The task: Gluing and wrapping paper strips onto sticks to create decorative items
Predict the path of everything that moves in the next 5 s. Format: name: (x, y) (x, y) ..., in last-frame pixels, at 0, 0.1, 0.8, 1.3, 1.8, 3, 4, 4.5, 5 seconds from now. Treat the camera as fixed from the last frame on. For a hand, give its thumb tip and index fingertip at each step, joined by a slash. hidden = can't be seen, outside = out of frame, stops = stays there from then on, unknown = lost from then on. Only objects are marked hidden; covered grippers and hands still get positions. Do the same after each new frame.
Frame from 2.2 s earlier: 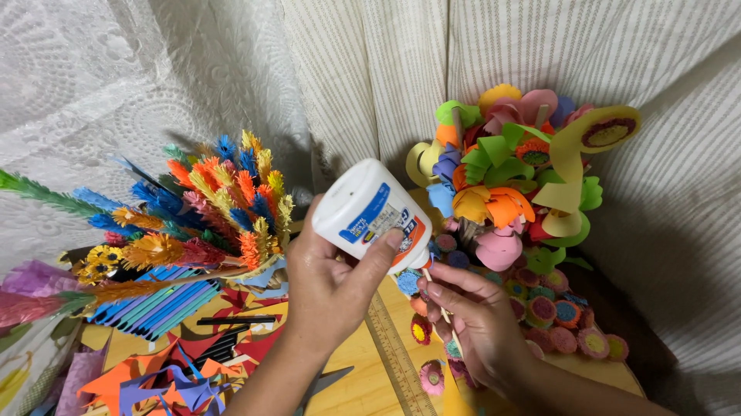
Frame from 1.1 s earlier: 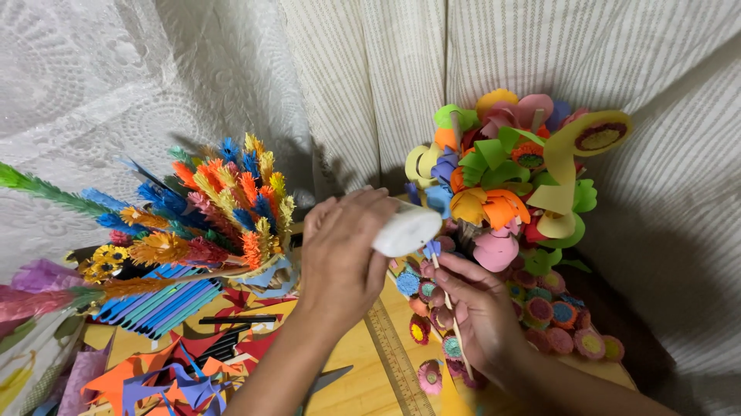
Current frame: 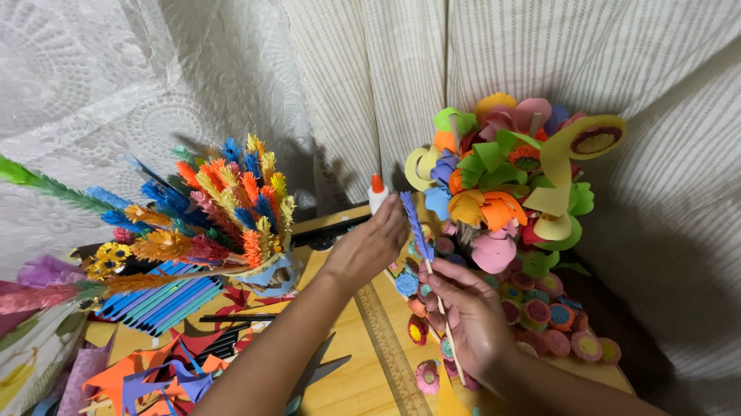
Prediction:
wooden stick wrapped with purple fringed paper: (432, 277) (431, 278) (428, 279) (395, 286) (339, 300) (342, 302) (342, 302) (344, 301) (349, 304)
left hand: (386, 231)/(394, 211) (371, 233)/(398, 210) (375, 235)/(399, 209) (379, 350)/(383, 345) (358, 371)/(361, 351) (358, 373)/(359, 372) (355, 368)/(355, 372) (359, 368)/(356, 374) (361, 372)/(352, 381)
right hand: (438, 284)/(432, 261) (439, 285)/(431, 262) (437, 288)/(428, 266) (407, 301)/(399, 277) (348, 316)/(339, 291) (346, 325)/(339, 296) (349, 325)/(343, 295) (347, 323)/(342, 296) (351, 313)/(342, 301)

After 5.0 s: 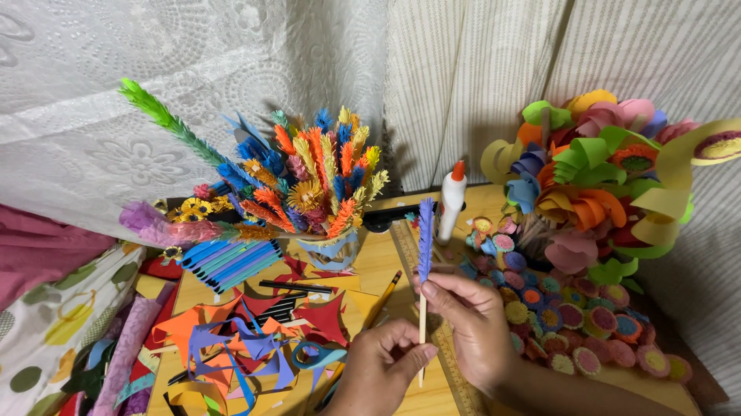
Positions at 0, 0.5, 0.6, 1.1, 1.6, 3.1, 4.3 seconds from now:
left hand: (429, 352)/(421, 360) (427, 352)/(446, 353) (427, 355)/(441, 358) (422, 348)/(424, 356) (417, 347)/(432, 349) (421, 350)/(419, 351) (420, 350)/(423, 352)
right hand: (429, 293)/(418, 280) (434, 282)/(413, 273) (432, 282)/(407, 269) (431, 278)/(408, 275) (433, 276)/(410, 274) (424, 289)/(405, 285) (430, 284)/(407, 278)

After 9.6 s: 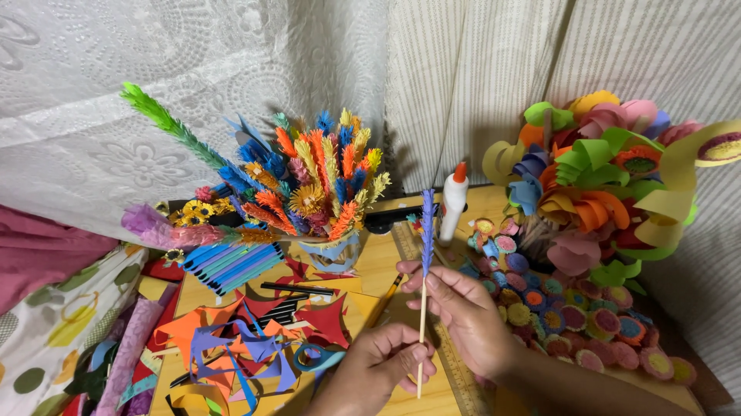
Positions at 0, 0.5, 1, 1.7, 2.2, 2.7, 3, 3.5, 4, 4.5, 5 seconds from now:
wooden stick wrapped with purple fringed paper: (425, 284) (416, 277) (413, 272) (424, 281) (421, 280) (422, 283) (422, 283) (415, 276) (430, 272) (434, 269) (433, 266)
left hand: (421, 351)/(427, 355) (414, 340)/(426, 346) (414, 340)/(414, 344) (418, 347)/(423, 345) (415, 345)/(417, 347) (419, 351)/(429, 347) (418, 349)/(427, 349) (412, 343)/(419, 338) (377, 315)/(378, 302) (318, 264)/(319, 225) (322, 270)/(326, 231)
right hand: (431, 282)/(411, 289) (426, 293)/(404, 277) (431, 289)/(416, 270) (434, 280)/(414, 276) (430, 282)/(408, 275) (431, 283)/(409, 284) (430, 284)/(409, 287) (418, 293)/(403, 278) (431, 289)/(416, 272) (436, 286)/(421, 271) (435, 281)/(421, 267)

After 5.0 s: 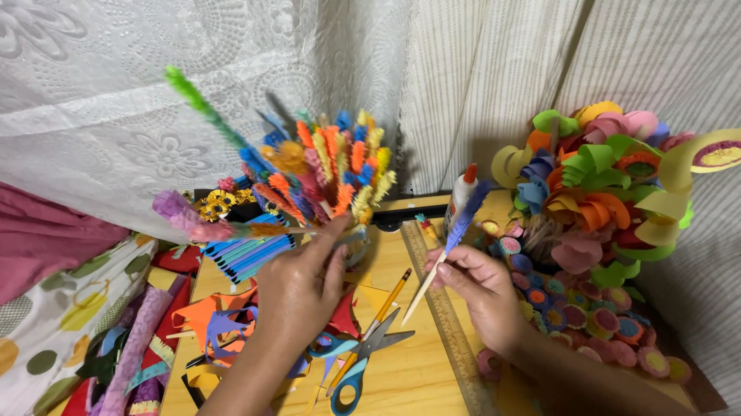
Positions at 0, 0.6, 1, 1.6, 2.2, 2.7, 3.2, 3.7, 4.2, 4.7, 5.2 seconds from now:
wooden stick wrapped with purple fringed paper: (441, 258) (454, 194) (369, 75) (301, 135) (318, 185) (322, 218) stops
purple cut paper scrap: (229, 332) (229, 332) (229, 332) (229, 332) (229, 332) (229, 332) (229, 332) (249, 347) (222, 319) (252, 333) (263, 340)
left hand: (338, 253)/(344, 217) (344, 307)/(350, 279) (349, 324)/(350, 300) unknown
right hand: (443, 272)/(429, 258) (455, 218)/(454, 202) (385, 99)/(385, 85) (351, 157)/(348, 140) (348, 202)/(337, 175) (401, 246)/(394, 222) (389, 344)/(389, 342) (343, 368)/(329, 354) (310, 359)/(306, 345) (292, 343)/(284, 332) (294, 349)/(279, 331)

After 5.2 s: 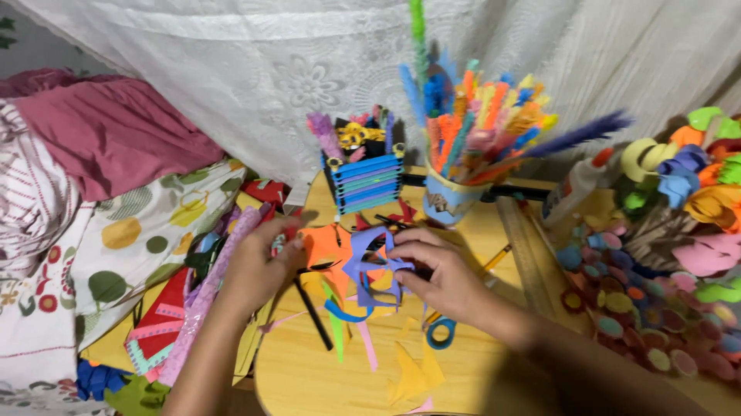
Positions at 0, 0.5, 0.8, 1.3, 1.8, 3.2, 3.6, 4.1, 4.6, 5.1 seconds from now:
purple cut paper scrap: (373, 265) (400, 258) (429, 263) (509, 283) (546, 289) (542, 285) (537, 284) (531, 288) (512, 318) (512, 318)
pink-lilac patterned roll: (206, 295) (278, 236) (272, 262) (293, 229) (325, 224) stops
light teal paper strip: hidden hidden hidden hidden hidden hidden (411, 229) (415, 213) (432, 212) (491, 208)
left hand: (297, 247)/(300, 225) (291, 242)/(291, 226) (338, 259)/(330, 229) (352, 223)/(334, 198) (392, 247)/(407, 215) (393, 249)/(396, 247) (409, 216)/(408, 217) (401, 203)/(405, 196) (414, 206)/(418, 195) (458, 218)/(455, 193)
right hand: (401, 278)/(390, 260) (409, 306)/(397, 284) (428, 334)/(414, 294) (503, 363)/(489, 313) (541, 374)/(524, 315) (539, 366)/(523, 309) (536, 361)/(518, 307) (526, 353)/(530, 321) (449, 266)/(433, 231) (539, 225)/(485, 204)

